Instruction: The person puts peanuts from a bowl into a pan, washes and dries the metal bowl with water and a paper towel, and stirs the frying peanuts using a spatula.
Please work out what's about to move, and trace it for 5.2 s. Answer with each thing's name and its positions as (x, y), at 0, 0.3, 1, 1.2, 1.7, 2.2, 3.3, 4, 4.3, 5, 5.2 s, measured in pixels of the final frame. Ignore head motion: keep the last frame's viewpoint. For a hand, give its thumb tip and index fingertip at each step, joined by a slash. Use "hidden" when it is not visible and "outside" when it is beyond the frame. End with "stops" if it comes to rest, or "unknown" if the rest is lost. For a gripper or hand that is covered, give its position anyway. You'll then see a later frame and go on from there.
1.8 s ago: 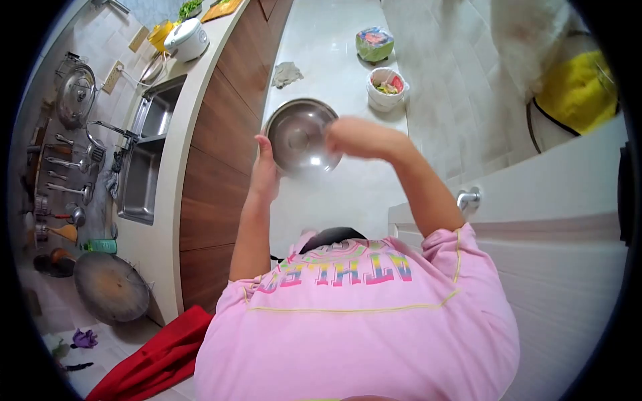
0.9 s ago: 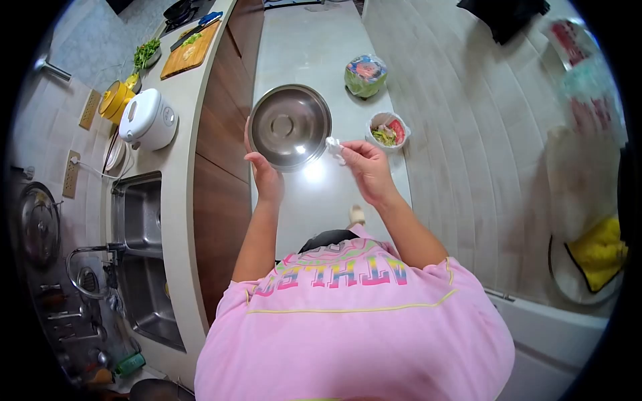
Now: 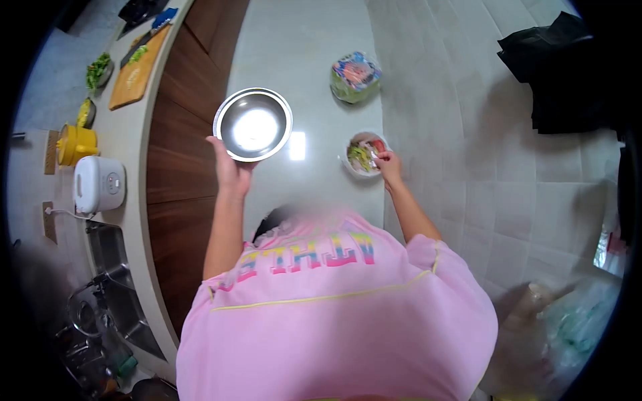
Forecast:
small steel bowl: (253, 124) (227, 118) (139, 67) (144, 44) (146, 23) (98, 111) (112, 131) stops
blue cloth: (164, 17) (164, 17) (164, 17) (164, 17) (164, 17) (164, 17) (156, 21) (120, 43) (140, 29) (149, 17) (157, 9)
left hand: (208, 137)/(236, 122) (190, 131)/(216, 119) (120, 80)/(132, 76) (124, 57)/(134, 56) (133, 26)/(138, 33) (95, 113)/(98, 119) (165, 15)/(156, 17) (125, 38)/(120, 41) (146, 25)/(141, 27) (156, 12)/(148, 16) (167, 0)/(158, 4)
right hand: (376, 159)/(377, 156) (378, 140)/(383, 138) (289, 82)/(292, 75) (292, 69)/(295, 65) outside outside outside outside outside stops

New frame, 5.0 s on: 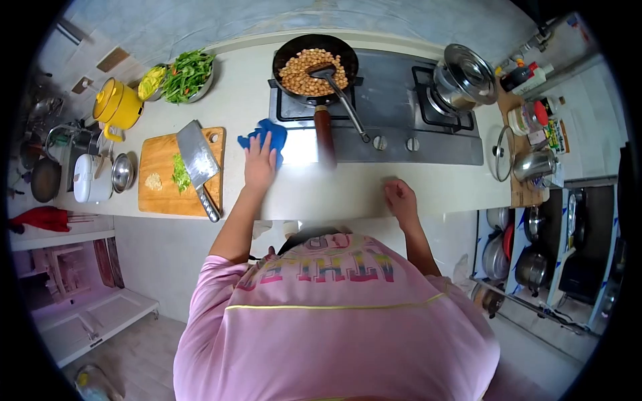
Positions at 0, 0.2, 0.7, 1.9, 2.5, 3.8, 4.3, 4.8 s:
blue cloth: (265, 138) (284, 146) (367, 125) (379, 107) (259, 132) (262, 49) (252, 138) (215, 149)
left hand: (273, 151)/(269, 134) (312, 156)/(306, 136) (348, 153)/(351, 137) (253, 215)/(253, 202) (234, 192)/(234, 176) (261, 61)/(267, 55) (260, 158)/(265, 143) (195, 143)/(204, 133)
right hand: (387, 190)/(385, 186) (387, 197)/(386, 192) (352, 153)/(354, 136) (377, 127)/(362, 117) (249, 144)/(242, 131) (315, 175)/(317, 162) (316, 178)/(318, 165) (318, 180)/(319, 166)

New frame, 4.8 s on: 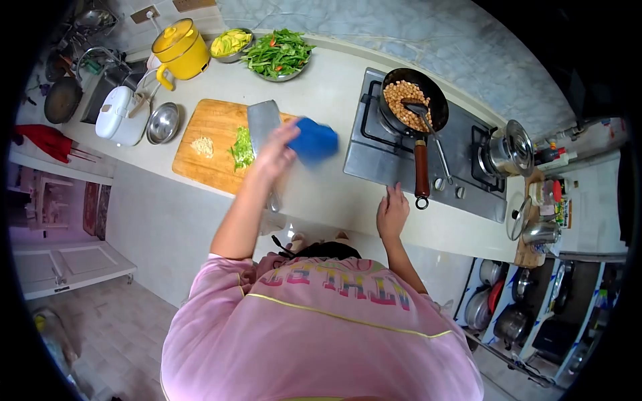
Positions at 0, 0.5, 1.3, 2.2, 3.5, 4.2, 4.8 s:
blue cloth: (313, 140) (226, 92) (306, 92) (342, 176) (326, 125) stops
metal spatula: (432, 133) (432, 133) (432, 133) (432, 133) (432, 133) (433, 128) (437, 109)
left hand: (296, 126)/(304, 119) (229, 89)/(229, 91) (314, 101)/(312, 93) (336, 171)/(339, 163) (331, 185)/(340, 173) (342, 146)/(343, 133) (409, 198)/(413, 201)
right hand: (386, 201)/(390, 189) (386, 198)/(391, 186) (387, 200)/(391, 188) (391, 205)/(397, 192) (407, 208)/(407, 199) (440, 165)/(442, 151) (463, 124)/(461, 121)

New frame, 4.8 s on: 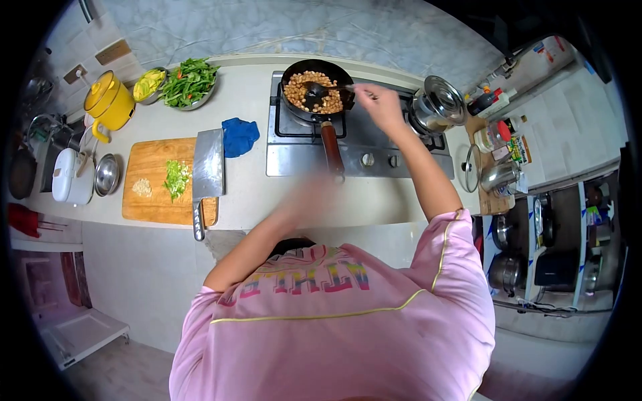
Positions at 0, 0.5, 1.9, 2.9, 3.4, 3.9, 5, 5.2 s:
metal spatula: (339, 88) (329, 71) (339, 87) (341, 64) (360, 89) (356, 78) (336, 93) (346, 83)
left hand: (320, 179)/(330, 181) (268, 195)/(281, 194) (303, 187)/(314, 186) (326, 171)/(344, 180) (329, 179)/(342, 185) (291, 189)/(306, 186) (339, 169)/(357, 177) (333, 162)/(352, 171)
right hand: (359, 92)/(358, 89) (361, 63)/(354, 64) (376, 89)/(369, 88) (368, 58)/(361, 58) (399, 90)/(393, 90) (380, 74)/(375, 75) (357, 90)/(351, 87) (371, 82)/(366, 80)

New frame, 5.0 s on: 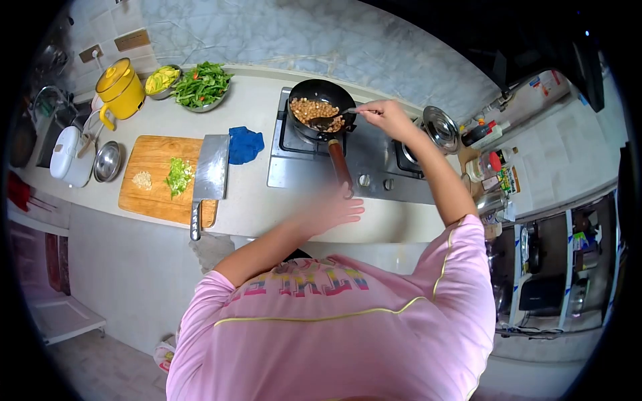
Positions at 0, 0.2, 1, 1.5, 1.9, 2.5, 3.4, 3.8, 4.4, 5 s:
metal spatula: (342, 114) (352, 105) (365, 109) (349, 107) (342, 92) (356, 119) (348, 94) (370, 108) (367, 92) (349, 110)
left hand: (340, 184)/(356, 194) (335, 178)/(351, 188) (325, 181)/(336, 188) stops
right hand: (364, 113)/(359, 110) (377, 107)/(373, 105) (401, 112)/(393, 110) (376, 105)/(371, 102) (371, 88)/(365, 90) (391, 117)/(382, 114) (364, 96)/(356, 94) (403, 107)/(394, 103) (389, 83)/(386, 88) (389, 110)/(380, 106)

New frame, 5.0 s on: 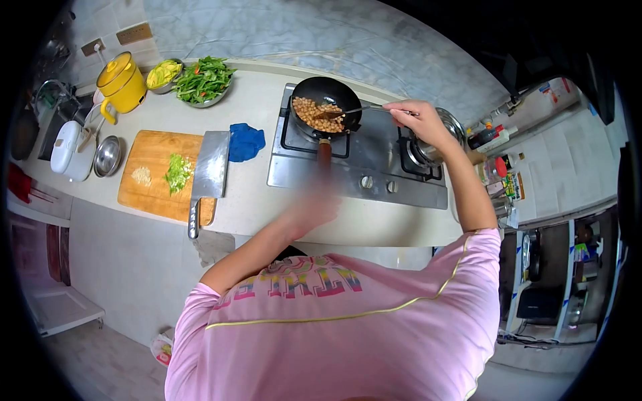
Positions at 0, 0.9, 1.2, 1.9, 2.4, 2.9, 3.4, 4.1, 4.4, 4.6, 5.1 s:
blue cloth: (246, 141) (246, 141) (246, 141) (246, 141) (247, 141) (266, 136) (267, 165) (248, 154) stops
metal spatula: (353, 110) (348, 86) (355, 109) (356, 137) stops
left hand: (326, 185)/(338, 193) (288, 185)/(307, 189) (289, 187)/(308, 191) (290, 191)/(306, 195) (264, 160)/(260, 144) (265, 137)/(265, 123) (267, 163)/(269, 158) (250, 164)/(244, 149) (235, 220)/(242, 217) (235, 229)/(244, 227) (233, 245)/(246, 247)
right hand: (395, 112)/(386, 108) (373, 82)/(368, 81) (388, 118)/(379, 112) (371, 181)/(379, 180) (370, 185)/(372, 179) (376, 231)/(378, 226) (373, 237)/(376, 231) (354, 209)/(378, 200) (313, 217)/(335, 197) (285, 219)/(306, 195) (232, 218)/(242, 194)

